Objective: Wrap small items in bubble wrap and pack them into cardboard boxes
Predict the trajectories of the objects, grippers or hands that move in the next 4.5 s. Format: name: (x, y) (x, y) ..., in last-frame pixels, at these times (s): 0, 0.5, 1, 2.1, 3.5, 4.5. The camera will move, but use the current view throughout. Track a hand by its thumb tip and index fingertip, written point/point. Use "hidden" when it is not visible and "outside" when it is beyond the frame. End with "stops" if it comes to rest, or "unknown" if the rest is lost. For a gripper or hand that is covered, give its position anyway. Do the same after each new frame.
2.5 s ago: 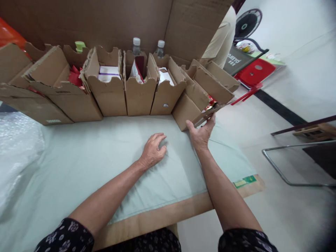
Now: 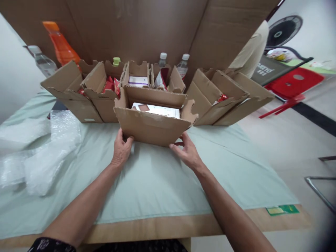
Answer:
large bubble wrap sheet: (46, 167) (46, 167) (46, 167) (46, 167) (40, 160) (154, 164)
right hand: (171, 144)/(173, 129) (194, 109)/(190, 107) (169, 94)/(175, 102) unknown

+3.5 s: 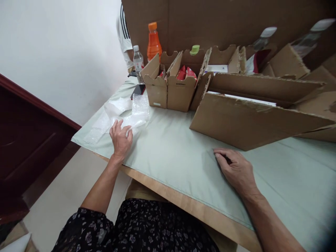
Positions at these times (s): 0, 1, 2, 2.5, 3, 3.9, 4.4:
large bubble wrap sheet: (129, 126) (224, 161) (210, 165) (223, 173) (218, 173) (215, 178) (209, 177)
left hand: (130, 131)/(132, 128) (200, 135)/(199, 135) (206, 144)/(207, 145) (194, 152)/(197, 150) (194, 150)/(195, 150) (185, 151)/(194, 156) (183, 150)/(192, 156)
right hand: (217, 153)/(212, 152) (247, 158)/(235, 164) (232, 166)/(217, 162) (261, 167)/(254, 166) (252, 172)/(248, 169) (254, 181)/(239, 177) (247, 185)/(237, 182)

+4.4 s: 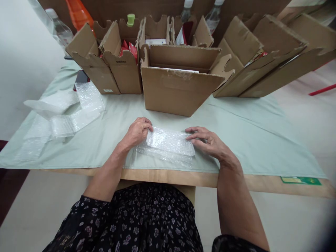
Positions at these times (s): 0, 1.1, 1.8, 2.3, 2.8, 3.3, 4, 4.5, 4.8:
large bubble wrap sheet: (167, 146) (164, 143) (144, 144) (140, 142) (137, 143) (138, 141) stops
left hand: (143, 130)/(152, 133) (145, 127)/(147, 115) (139, 112)/(146, 104) (142, 147)/(148, 143) (142, 148)/(148, 143) (149, 163)/(152, 157) (144, 151)/(149, 151) (151, 159)/(151, 154) (142, 150)/(146, 151)
right hand: (192, 141)/(186, 142) (185, 139)/(183, 132) (162, 160)/(158, 146) (167, 157)/(155, 152) (156, 158)/(150, 159) (156, 155)/(150, 155) (156, 152)/(152, 146) (155, 150)/(156, 154) (158, 148)/(157, 143)

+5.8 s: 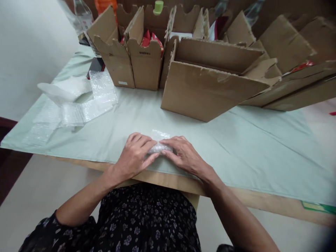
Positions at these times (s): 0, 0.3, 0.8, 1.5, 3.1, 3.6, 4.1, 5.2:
large bubble wrap sheet: (158, 144) (153, 140) (155, 144) (175, 149) (254, 76) (248, 80) (242, 84) (242, 85)
left hand: (156, 149)/(157, 144) (150, 138)/(150, 131) (162, 149)/(162, 143) (179, 148)/(174, 143) (192, 92)/(203, 94) (190, 93)/(203, 95) (190, 94)/(201, 96) (189, 92)/(201, 74)
right hand: (161, 150)/(156, 143) (162, 148)/(158, 138) (168, 151)/(165, 144) (185, 155)/(180, 147) (247, 65)/(249, 78) unknown

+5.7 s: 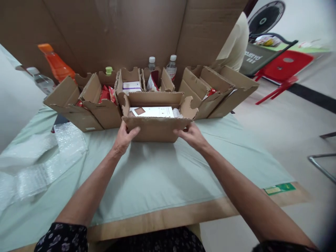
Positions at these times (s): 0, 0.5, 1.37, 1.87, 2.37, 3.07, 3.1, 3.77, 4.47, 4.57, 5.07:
cardboard box with long white carton: (156, 119) (129, 140) (149, 142) (154, 140) (171, 127) (192, 112) (191, 110) (188, 102) (185, 99) stops
large bubble wrap sheet: (177, 113) (162, 139) (175, 143) (181, 143) (189, 130) (197, 115) (195, 112) hidden hidden hidden hidden
left hand: (140, 127)/(134, 114) (114, 160)/(107, 142) (130, 164)/(121, 148) (138, 163)/(132, 148) (160, 161)/(161, 144) (159, 161)/(165, 156) (159, 161)/(165, 156) (159, 162)/(165, 157) (160, 162)/(165, 157) (160, 162)/(165, 157) (159, 159)/(164, 156)
right hand: (173, 129)/(175, 117) (160, 158)/(159, 144) (179, 175)/(191, 147) (177, 168)/(188, 132) unknown

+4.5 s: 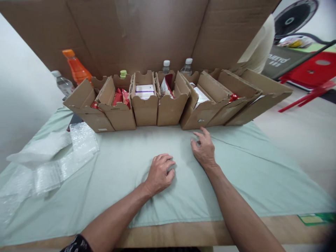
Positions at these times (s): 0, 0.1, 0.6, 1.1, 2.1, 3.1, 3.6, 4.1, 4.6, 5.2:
narrow bubble wrap sheet: (84, 137) (84, 137) (84, 137) (84, 137) (82, 133) (135, 156) stops
cardboard box with red and white packet: (172, 101) (172, 101) (172, 101) (172, 101) (172, 101) (172, 101) (171, 102) (171, 102) (193, 132) (219, 126)
left hand: (171, 170)/(177, 165) (171, 170)/(176, 165) (170, 166)/(175, 163) (86, 167)/(87, 159) (78, 145)/(71, 135) (146, 159)/(145, 152) stops
right hand: (192, 139)/(192, 132) (192, 139)/(190, 134) (173, 148)/(170, 144) (170, 149)/(167, 146) (170, 149)/(168, 146) (174, 148)/(170, 145) (170, 104)/(168, 94) (172, 106)/(170, 99) (220, 146)/(217, 145) (287, 116)/(279, 116)

